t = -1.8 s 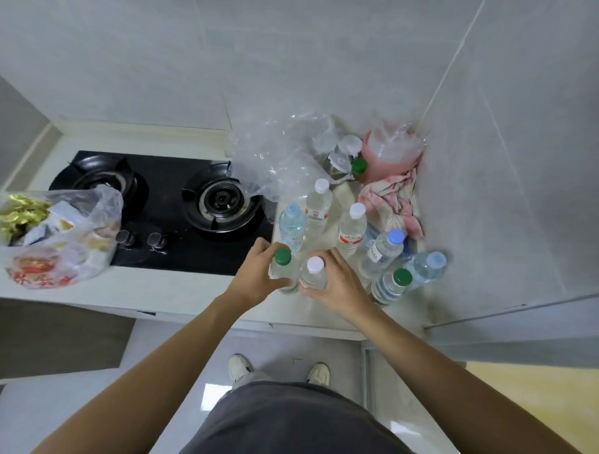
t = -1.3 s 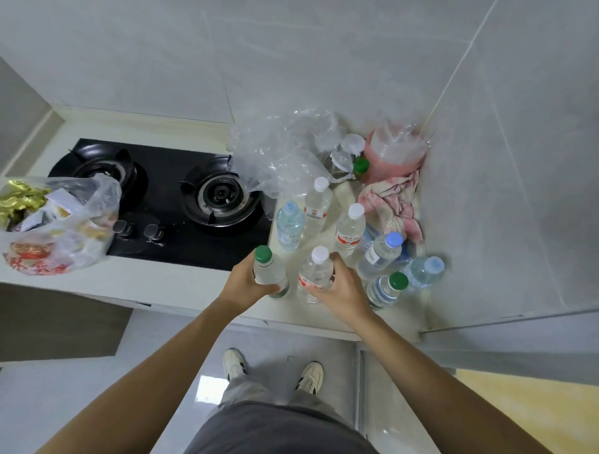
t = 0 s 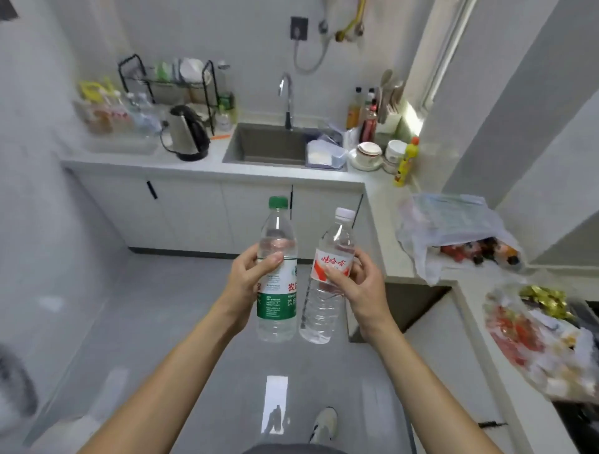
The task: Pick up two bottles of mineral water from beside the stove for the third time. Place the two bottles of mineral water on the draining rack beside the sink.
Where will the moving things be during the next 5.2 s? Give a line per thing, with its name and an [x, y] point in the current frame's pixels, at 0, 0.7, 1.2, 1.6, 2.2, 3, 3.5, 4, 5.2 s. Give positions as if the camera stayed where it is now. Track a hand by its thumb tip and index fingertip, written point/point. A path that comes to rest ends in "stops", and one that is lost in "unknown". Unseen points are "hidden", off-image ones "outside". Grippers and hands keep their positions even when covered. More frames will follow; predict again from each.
green-capped water bottle with white and green label: [277, 273] [141, 158] [74, 119] [65, 87] [99, 73] [120, 101] stops
white-capped water bottle with red and white label: [328, 277] [174, 142] [104, 101] [95, 74] [114, 68] [127, 97] stops
left hand: [283, 258]/[287, 255] [141, 148]/[138, 155] [83, 122]/[76, 118] [75, 89]/[67, 89] [111, 86]/[104, 77] [130, 112]/[128, 104] [127, 105]/[127, 101] stops
right hand: [322, 270]/[336, 252] [172, 154]/[176, 142] [110, 114]/[116, 105] [101, 87]/[109, 79] [119, 84]/[129, 79] [132, 114]/[140, 105] [136, 106]/[141, 102] stops

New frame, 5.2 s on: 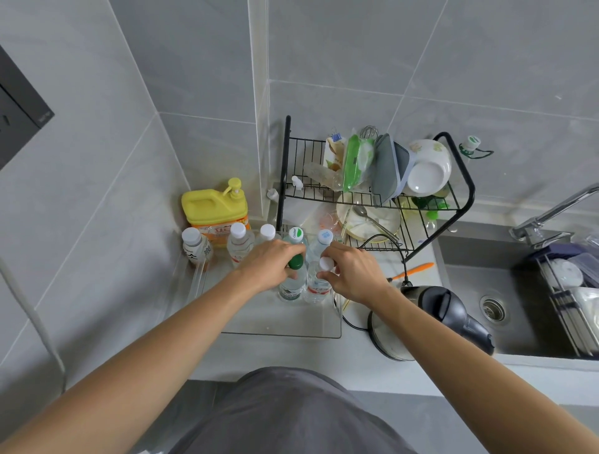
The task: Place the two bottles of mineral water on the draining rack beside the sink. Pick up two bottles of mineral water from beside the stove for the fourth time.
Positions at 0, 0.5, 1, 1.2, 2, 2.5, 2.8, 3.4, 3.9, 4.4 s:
left hand: [297, 275]/[296, 259] [299, 274]/[296, 256] [372, 245]/[363, 212] [487, 280]/[486, 232] outside unknown
right hand: [318, 272]/[325, 260] [319, 268]/[326, 256] [384, 256]/[397, 241] [502, 288]/[518, 268] unknown

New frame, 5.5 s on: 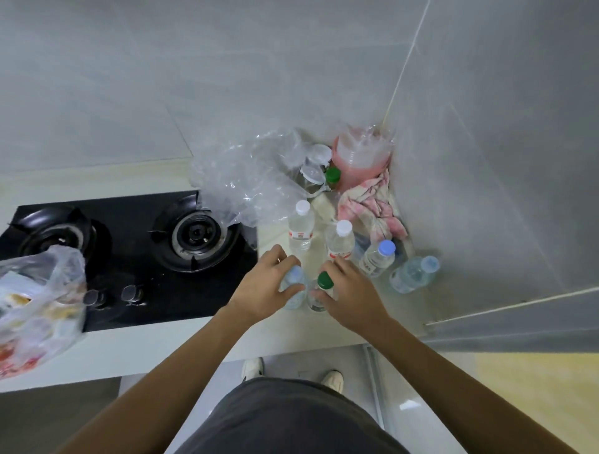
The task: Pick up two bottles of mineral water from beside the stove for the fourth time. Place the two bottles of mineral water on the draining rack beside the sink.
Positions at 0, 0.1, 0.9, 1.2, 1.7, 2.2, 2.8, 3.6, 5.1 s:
pale blue water bottle with light blue cap: [294, 286] [294, 288] [257, 279] [158, 335] outside hidden hidden hidden hidden
green-capped water bottle with dark green label: [320, 291] [324, 293] [308, 270] [224, 298] outside hidden hidden hidden hidden
left hand: [303, 288]/[298, 270] [306, 301]/[303, 276] [265, 292]/[256, 259] [145, 344]/[126, 319] unknown
right hand: [315, 292]/[327, 282] [313, 301]/[326, 283] [294, 289]/[306, 250] [196, 326]/[200, 271] outside unknown

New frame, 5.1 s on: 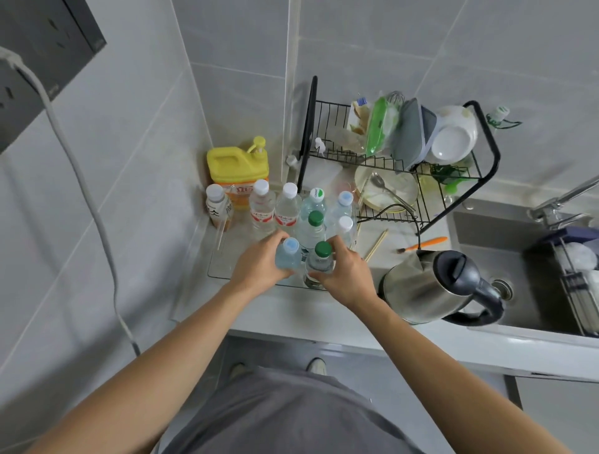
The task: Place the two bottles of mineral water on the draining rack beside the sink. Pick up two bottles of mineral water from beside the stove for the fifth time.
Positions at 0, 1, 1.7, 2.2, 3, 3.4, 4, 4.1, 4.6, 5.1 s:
pale blue water bottle with light blue cap: [288, 256] [246, 243] [254, 232] [255, 231] [256, 233] [256, 232] hidden hidden hidden hidden
green-capped water bottle with dark green label: [319, 265] [278, 252] [276, 235] [279, 234] [279, 234] [279, 233] [287, 234] [287, 234] hidden hidden
left hand: [297, 274]/[289, 248] [255, 235]/[254, 223] [257, 219]/[260, 212] [255, 223]/[256, 214] [259, 223]/[260, 208] [256, 222]/[260, 209] [297, 188]/[286, 165] [329, 191]/[322, 160] outside outside
right hand: [309, 273]/[326, 252] [282, 242]/[291, 231] [282, 219]/[290, 211] [283, 222]/[286, 207] [283, 221]/[289, 209] [283, 223]/[289, 210] [320, 198]/[333, 180] [355, 199]/[372, 180] outside outside

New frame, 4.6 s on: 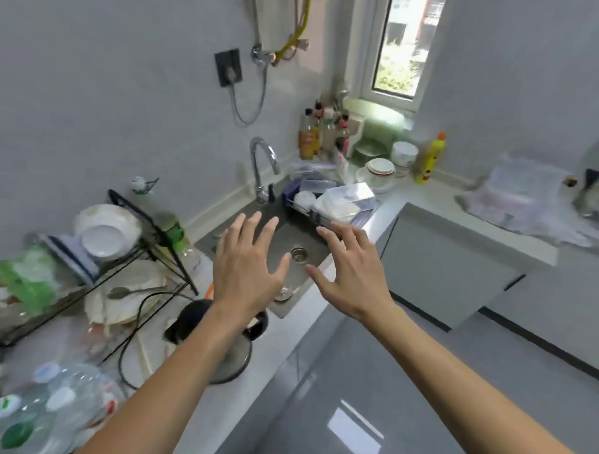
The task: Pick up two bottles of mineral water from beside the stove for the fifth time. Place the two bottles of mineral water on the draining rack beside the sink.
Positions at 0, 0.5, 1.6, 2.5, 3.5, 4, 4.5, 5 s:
left hand: [289, 253]/[274, 217] [500, 224]/[494, 196] outside outside outside outside outside outside
right hand: [308, 263]/[321, 229] [538, 246]/[561, 230] outside outside outside outside outside outside

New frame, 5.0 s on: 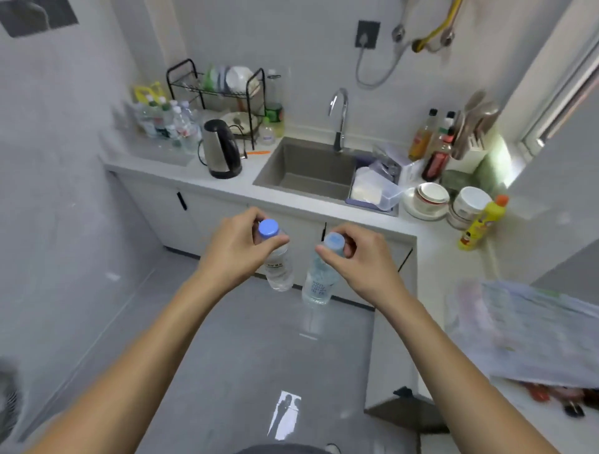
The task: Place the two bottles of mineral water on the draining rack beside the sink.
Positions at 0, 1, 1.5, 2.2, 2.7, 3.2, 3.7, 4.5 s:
clear water bottle with dark blue cap: [275, 256] [111, 105] [132, 81] [155, 118] [153, 118] [154, 118] [152, 115] [140, 100]
pale blue water bottle with light blue cap: [324, 270] [147, 103] [157, 90] [164, 118] [163, 121] [165, 119] [161, 117] [150, 102]
left hand: [287, 237]/[269, 236] [114, 87]/[105, 91] [138, 74]/[129, 74] [163, 118]/[156, 115] [161, 122]/[158, 116] [161, 122]/[160, 117] [160, 121]/[161, 116] [178, 82]/[187, 70]
right hand: [319, 249]/[332, 250] [139, 87]/[150, 89] [151, 79]/[160, 80] [164, 116]/[172, 114] [165, 121]/[172, 118] [168, 121]/[177, 118] [165, 121]/[174, 118] [184, 88]/[201, 81]

